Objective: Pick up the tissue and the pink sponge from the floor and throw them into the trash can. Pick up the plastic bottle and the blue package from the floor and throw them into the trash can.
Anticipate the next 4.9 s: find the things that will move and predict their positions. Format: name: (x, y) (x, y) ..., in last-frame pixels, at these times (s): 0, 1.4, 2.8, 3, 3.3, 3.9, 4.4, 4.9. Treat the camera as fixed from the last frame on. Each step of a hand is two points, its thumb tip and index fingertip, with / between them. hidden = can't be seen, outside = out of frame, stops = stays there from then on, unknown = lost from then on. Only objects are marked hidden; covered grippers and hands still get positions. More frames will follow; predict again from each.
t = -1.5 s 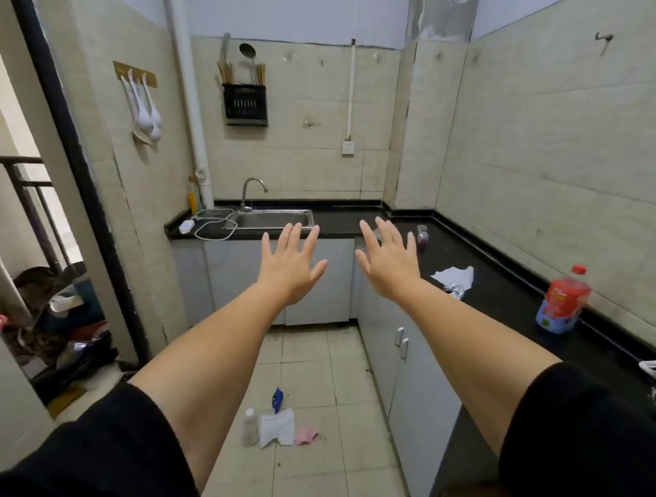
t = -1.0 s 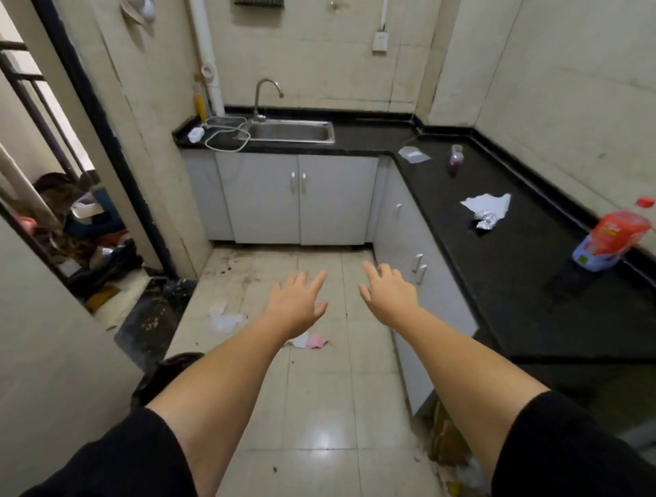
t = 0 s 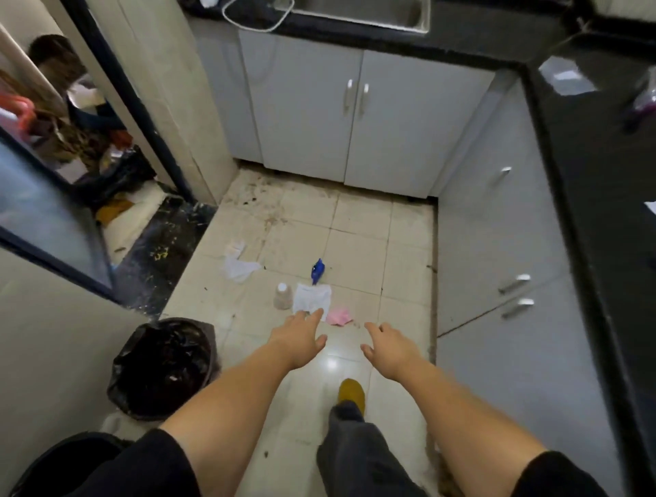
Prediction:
white tissue: (312, 299) (317, 325) hidden (173, 373) stops
pink sponge: (339, 317) (331, 312) hidden (196, 362) stops
clear bottle with white and yellow label: (283, 296) (283, 296) (283, 296) (283, 296) (283, 296) (283, 299) (283, 301) (205, 328)
blue package: (318, 271) (318, 271) (318, 271) (318, 271) (317, 271) (316, 271) (303, 269) (205, 285)
left hand: (325, 333)/(320, 305) (309, 325)/(309, 322) unknown
right hand: (362, 342)/(367, 322) (336, 313)/(334, 314) unknown

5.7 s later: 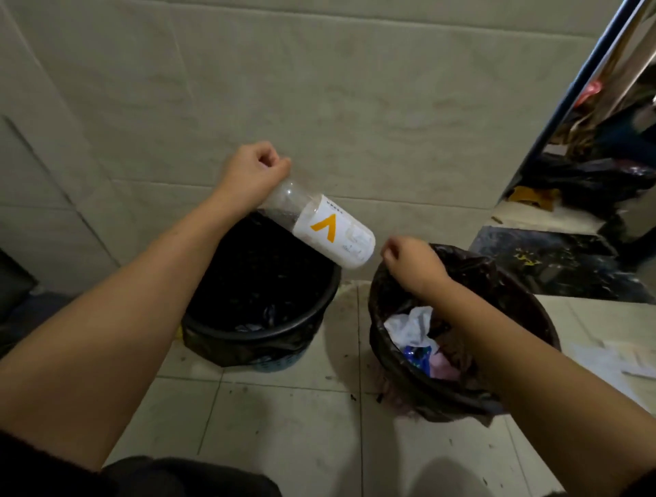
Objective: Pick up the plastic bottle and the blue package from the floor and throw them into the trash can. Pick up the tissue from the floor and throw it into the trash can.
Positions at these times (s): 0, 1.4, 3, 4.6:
clear bottle with white and yellow label: (320, 223) (259, 313) stops
white tissue: (607, 371) hidden (600, 414) (422, 311)
small whitish wrapper: (630, 359) hidden (622, 373) (444, 325)
left hand: (290, 162)/(276, 176) (360, 174)/(348, 181) (590, 388)/(587, 382) (415, 333)/(407, 333)
right hand: (387, 248)/(388, 254) (405, 186)/(397, 194) (631, 377)/(622, 369) (460, 325)/(450, 307)

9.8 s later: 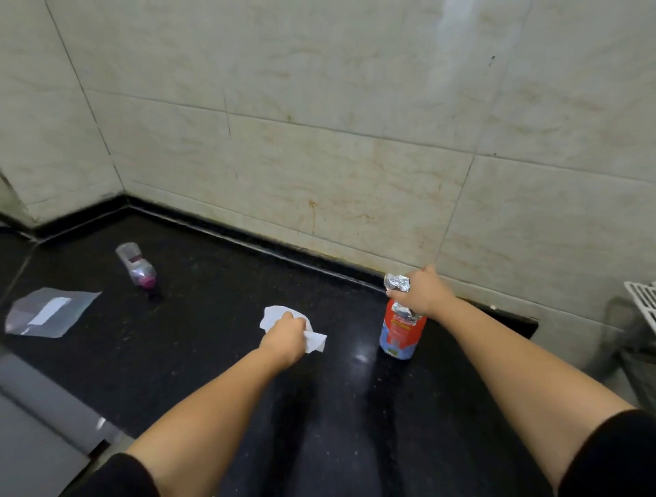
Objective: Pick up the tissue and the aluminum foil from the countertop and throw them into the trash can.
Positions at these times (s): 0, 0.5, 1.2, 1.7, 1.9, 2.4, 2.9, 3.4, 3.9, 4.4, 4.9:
white tissue sheet: (292, 325) (180, 447) hidden hidden hidden hidden hidden hidden hidden hidden hidden
crumpled aluminum foil: (399, 289) (301, 372) hidden hidden hidden hidden hidden hidden hidden hidden hidden
large bottle with red and blue label: (403, 324) (274, 386) hidden hidden hidden hidden hidden hidden hidden hidden hidden
left hand: (299, 331)/(301, 326) (199, 472)/(196, 451) unknown
right hand: (388, 289)/(407, 293) (283, 383)/(303, 388) unknown

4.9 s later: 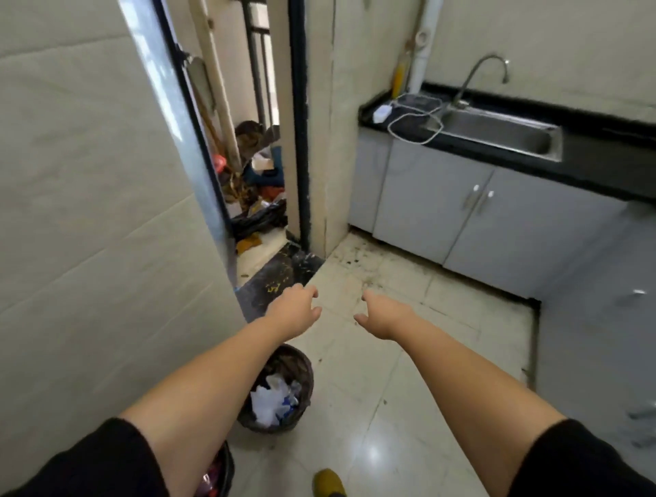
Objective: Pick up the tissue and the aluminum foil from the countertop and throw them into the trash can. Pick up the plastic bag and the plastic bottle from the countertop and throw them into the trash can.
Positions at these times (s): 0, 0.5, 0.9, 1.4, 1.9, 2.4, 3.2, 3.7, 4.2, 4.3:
clear plastic zip bag: hidden outside outside outside outside outside outside (522, 200) (446, 269) (425, 286)
clear bottle with pink cap: hidden outside outside outside outside outside outside (586, 185) (465, 248) (441, 260)
left hand: (320, 305)/(315, 292) (563, 379)/(537, 363) outside outside outside outside (654, 207)/(655, 212) (510, 208)/(506, 207) (432, 287)/(427, 280) (411, 309)/(406, 302)
right hand: (356, 312)/(365, 298) (627, 410)/(634, 428) outside outside outside outside outside (612, 199)/(600, 182) (494, 255)/(474, 238) (469, 266)/(449, 249)

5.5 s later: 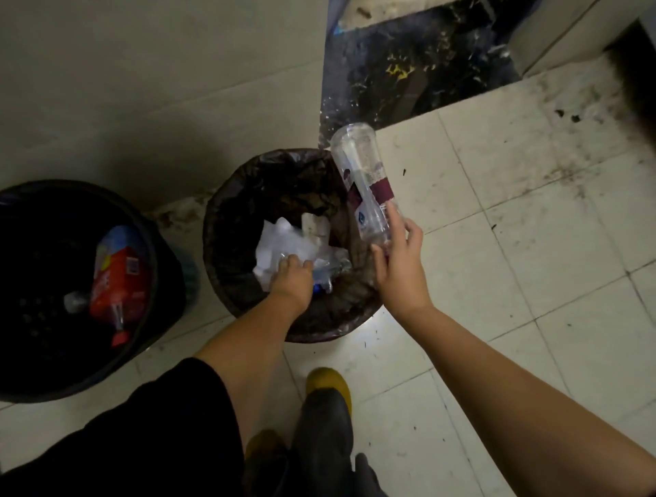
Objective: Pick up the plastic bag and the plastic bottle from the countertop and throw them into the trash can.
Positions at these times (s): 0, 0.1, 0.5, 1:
clear plastic zip bag: (316, 264) (315, 277) (258, 281) hidden
clear bottle with pink cap: (365, 185) (365, 185) (195, 158) (8, 319)
left hand: (300, 286)/(305, 262) (303, 298)/(305, 267) (212, 293)/(214, 265) (100, 384)/(108, 383)
right hand: (375, 244)/(389, 202) (376, 243)/(391, 201) (282, 242)/(272, 173) (94, 306)/(57, 285)

